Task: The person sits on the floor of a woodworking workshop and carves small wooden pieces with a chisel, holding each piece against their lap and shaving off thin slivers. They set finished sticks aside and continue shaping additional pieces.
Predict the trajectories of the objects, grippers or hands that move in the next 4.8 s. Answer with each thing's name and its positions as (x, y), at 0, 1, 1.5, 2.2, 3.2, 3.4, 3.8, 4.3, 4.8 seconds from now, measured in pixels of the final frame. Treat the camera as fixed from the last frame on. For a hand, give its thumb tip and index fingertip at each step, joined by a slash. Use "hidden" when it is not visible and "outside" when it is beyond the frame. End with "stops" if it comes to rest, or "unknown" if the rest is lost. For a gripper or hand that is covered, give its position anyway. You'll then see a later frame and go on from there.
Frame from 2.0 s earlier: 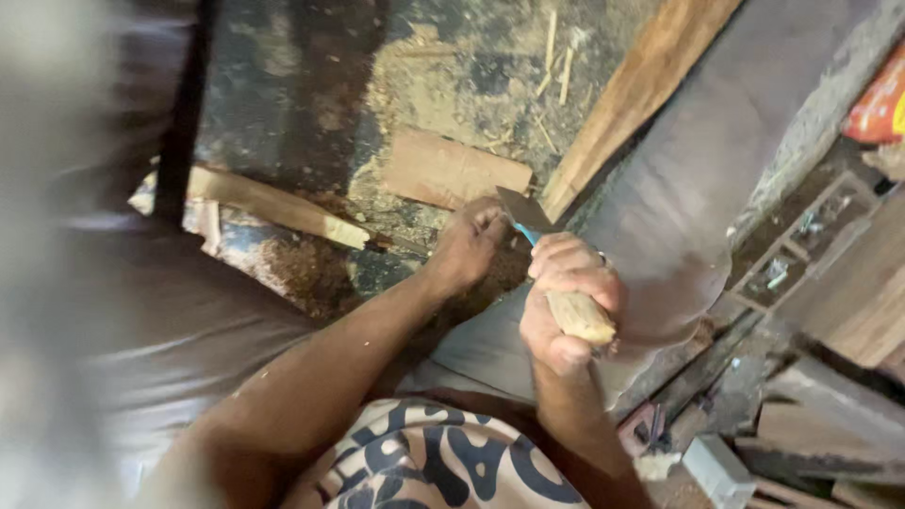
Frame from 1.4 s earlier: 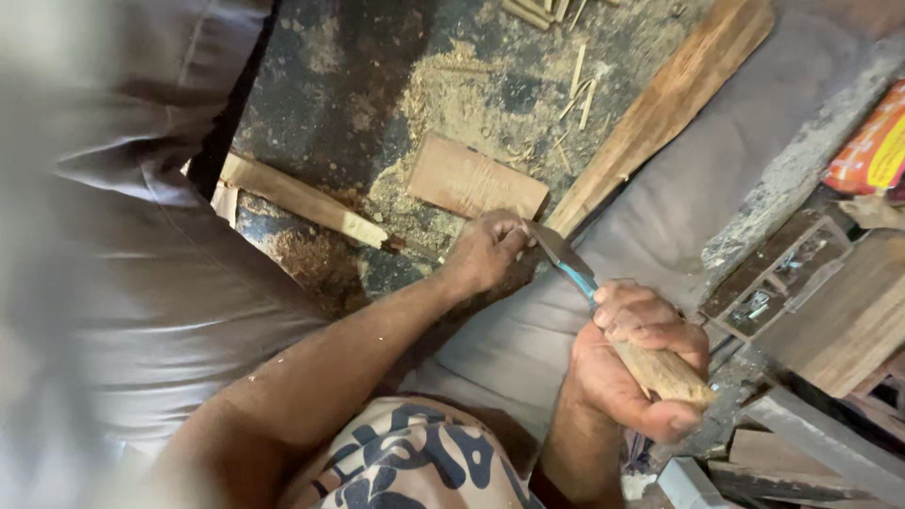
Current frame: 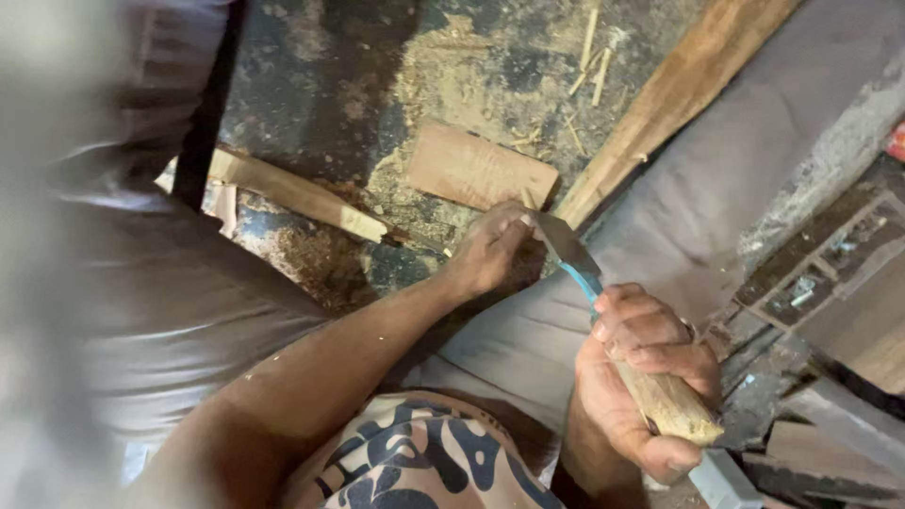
wide chisel with blue neck and wooden handle: (600, 303) (618, 219) (623, 241) (618, 295) (635, 291) (617, 291) (572, 234) (611, 201) (587, 259)
left hand: (524, 219)/(531, 232) (522, 213)/(515, 208) (525, 222)/(523, 199) (534, 223)/(528, 237) (543, 213)/(537, 224) (541, 219)/(538, 225) (540, 220)/(525, 217) (530, 218)/(535, 209) (526, 213)/(529, 222)
right hand: (694, 464)/(642, 354) (749, 271)/(678, 222) (757, 321)/(680, 257) (760, 464)/(680, 344) (781, 418)/(699, 325) (757, 433)/(684, 328) (643, 308)/(615, 254) (749, 209)/(686, 183) (685, 389)/(632, 305)

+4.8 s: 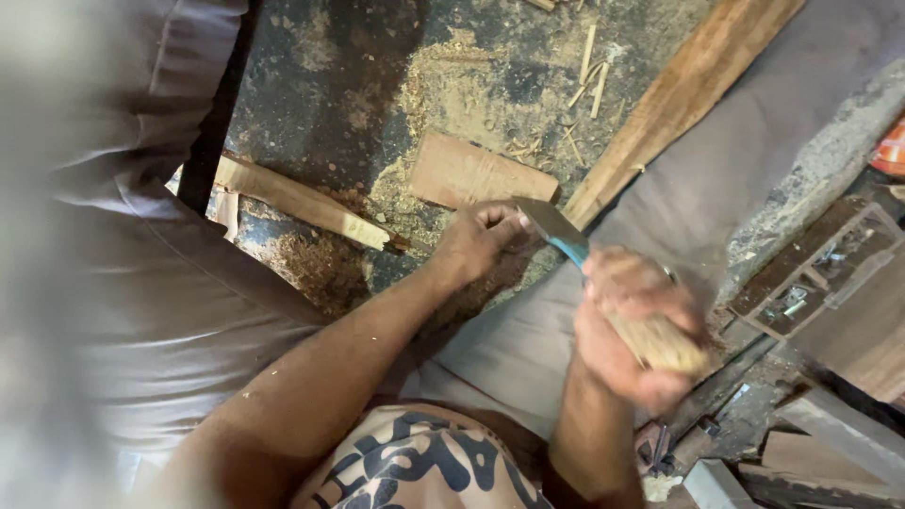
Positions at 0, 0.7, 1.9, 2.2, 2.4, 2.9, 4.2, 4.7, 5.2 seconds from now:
wide chisel with blue neck and wooden handle: (588, 266) (554, 261) (630, 200) (630, 211) (609, 198) (626, 240) (596, 297) (569, 292) (615, 241)
small wooden peg: hidden hidden (559, 173) (589, 189) (595, 172) hidden hidden hidden (538, 191)
left hand: (525, 222)/(528, 231) (518, 216)/(509, 228) (545, 160)/(578, 126) (558, 166)/(591, 152) (552, 153)/(571, 151) (502, 211)/(510, 203) (522, 222)/(523, 229) (517, 220)/(511, 235) (529, 206)/(519, 208)
right hand: (685, 393)/(632, 311) (580, 374)/(562, 299) (767, 216)/(694, 182) (726, 222)/(663, 186) (715, 209)/(657, 178) (758, 309)/(693, 251) (661, 431)/(622, 341) (589, 434)/(577, 340) (721, 295)/(657, 245)

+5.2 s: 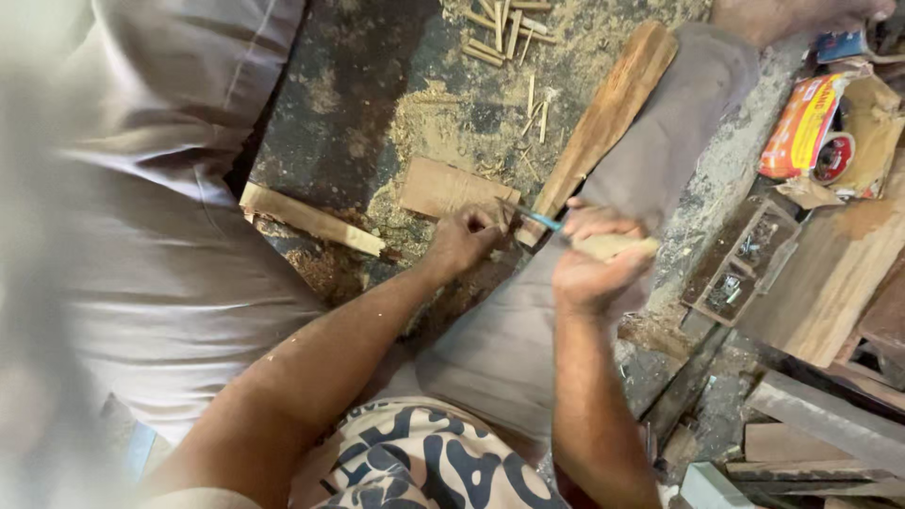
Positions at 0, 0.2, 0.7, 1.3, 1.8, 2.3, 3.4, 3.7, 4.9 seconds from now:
wide chisel with blue neck and wooden handle: (566, 232) (570, 222) (553, 265) (533, 250) (557, 204) (552, 225) (570, 249) (555, 301) (522, 256)
small wooden peg: (503, 215) (506, 220) (491, 226) (497, 228) (503, 229) (514, 197) (479, 219) (476, 249) hidden
left hand: (497, 228)/(489, 231) (501, 237)/(504, 220) (499, 243)/(482, 241) (496, 246)/(475, 234) (499, 250)/(499, 233) (514, 210)/(519, 167) (470, 225)/(475, 214) (474, 260)/(469, 254) (481, 260)/(477, 271)
right hand: (648, 259)/(598, 234) (664, 235)/(615, 215) (627, 337)/(586, 285) (597, 337)/(559, 280) (639, 183)/(594, 183) (605, 230)/(573, 209) (659, 297)/(615, 256) (647, 407)/(595, 331) (566, 332)/(538, 284)

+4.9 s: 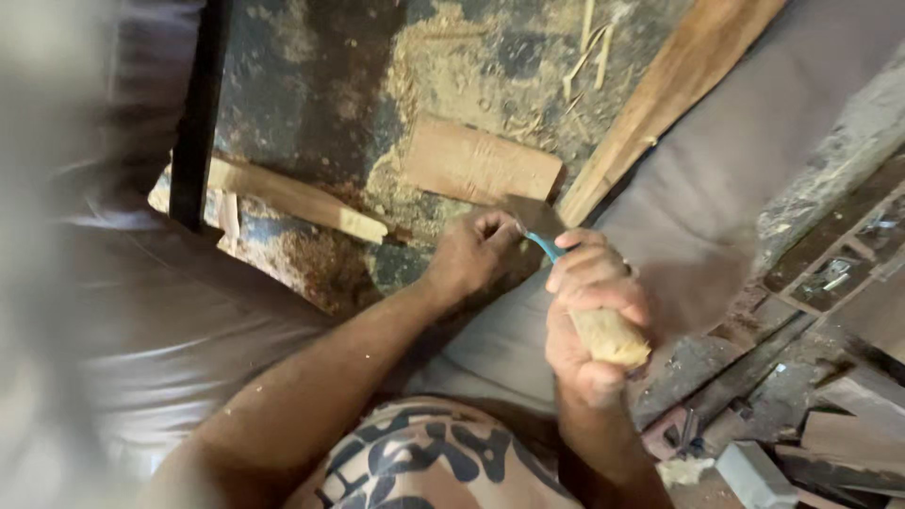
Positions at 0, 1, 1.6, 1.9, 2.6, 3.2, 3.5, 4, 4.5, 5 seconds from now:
wide chisel with blue neck and wooden handle: (560, 260) (599, 300) (606, 301) (605, 295) (589, 246) (604, 297) (542, 264) (610, 299) (556, 251) (579, 303)
left hand: (516, 226)/(511, 237) (520, 221)/(509, 210) (526, 215)/(523, 232) (522, 221)/(519, 234) (529, 216)/(525, 232) (522, 223)/(520, 233) (515, 225)/(512, 237) (526, 217)/(519, 231) (520, 225)/(515, 237) (517, 225)/(510, 236)
right hand: (608, 378)/(579, 296) (695, 461)/(642, 346) (694, 487)/(638, 359) (728, 475)/(651, 350) (709, 363)/(628, 283) (748, 479)/(660, 349) (600, 423)/(568, 317) (762, 458)/(676, 347) (660, 369)/(598, 283) (685, 478)/(623, 352)

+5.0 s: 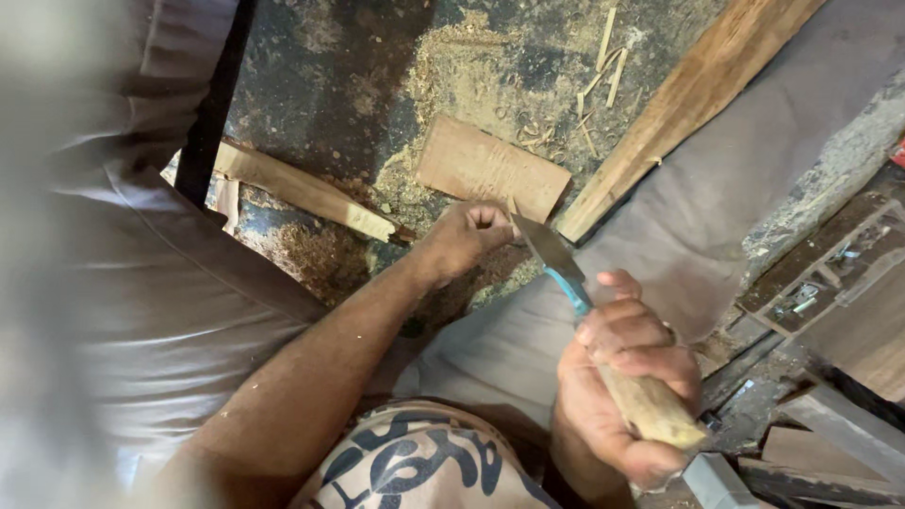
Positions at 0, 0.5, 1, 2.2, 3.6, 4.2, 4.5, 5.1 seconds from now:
wide chisel with blue neck and wooden handle: (585, 311) (532, 266) (592, 309) (596, 269) (580, 259) (593, 259) (616, 287) (579, 317)
small wooden peg: (512, 212) (512, 208) (512, 203) (507, 139) (533, 187) (520, 188) (505, 192) (501, 181)
left hand: (515, 233)/(508, 243) (489, 214)/(486, 224) (513, 218)/(505, 229) (499, 159)/(493, 150) (528, 196)/(544, 184) (502, 189)/(526, 182) (502, 199)/(514, 191) (481, 207)/(480, 204)
right hand: (685, 481)/(627, 360) (554, 401)/(538, 310) (671, 462)/(628, 356) (644, 356)/(614, 284) (632, 316)/(611, 248) (652, 337)/(619, 265) (707, 410)/(664, 318) (659, 499)/(610, 376)

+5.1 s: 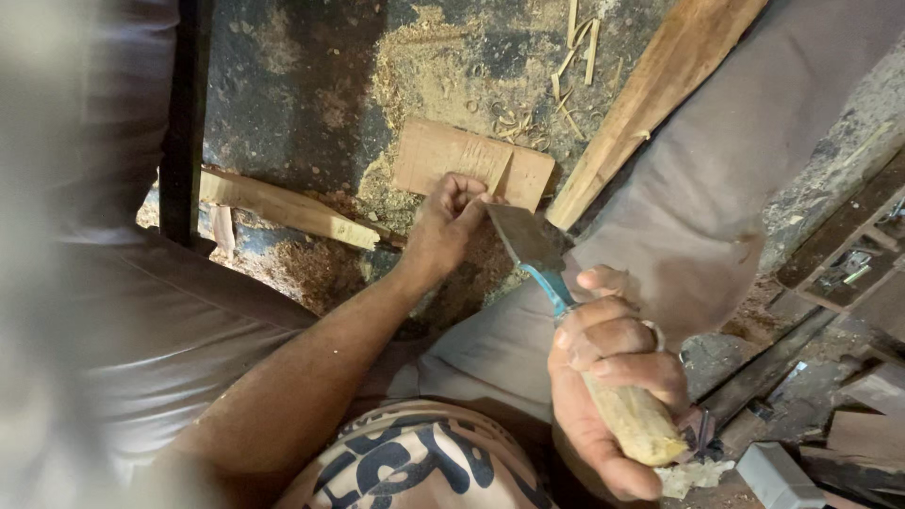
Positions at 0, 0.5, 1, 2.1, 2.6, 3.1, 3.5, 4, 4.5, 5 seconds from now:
wide chisel with blue neck and wooden handle: (567, 310) (598, 293) (614, 306) (613, 321) (587, 311) (546, 263) (610, 86) (639, 77) stops
small wooden peg: (499, 173) (493, 156) (502, 173) (512, 206) (514, 203) hidden hidden hidden hidden hidden
left hand: (481, 201)/(480, 198) (486, 177)/(472, 161) (498, 187)/(505, 197) (510, 219)/(508, 200) (513, 225)/(507, 238) (517, 221)/(510, 226) (525, 217)/(530, 184) (510, 173)/(524, 160) (509, 179)/(522, 151) (357, 89)/(381, 110)
right hand: (660, 503)/(602, 371) (680, 453)/(640, 337) (712, 482)/(661, 356) outside/(664, 384) outside/(623, 379) (597, 389)/(566, 304) outside (583, 126)/(587, 88) (776, 205)/(788, 201) (763, 89)/(806, 61)

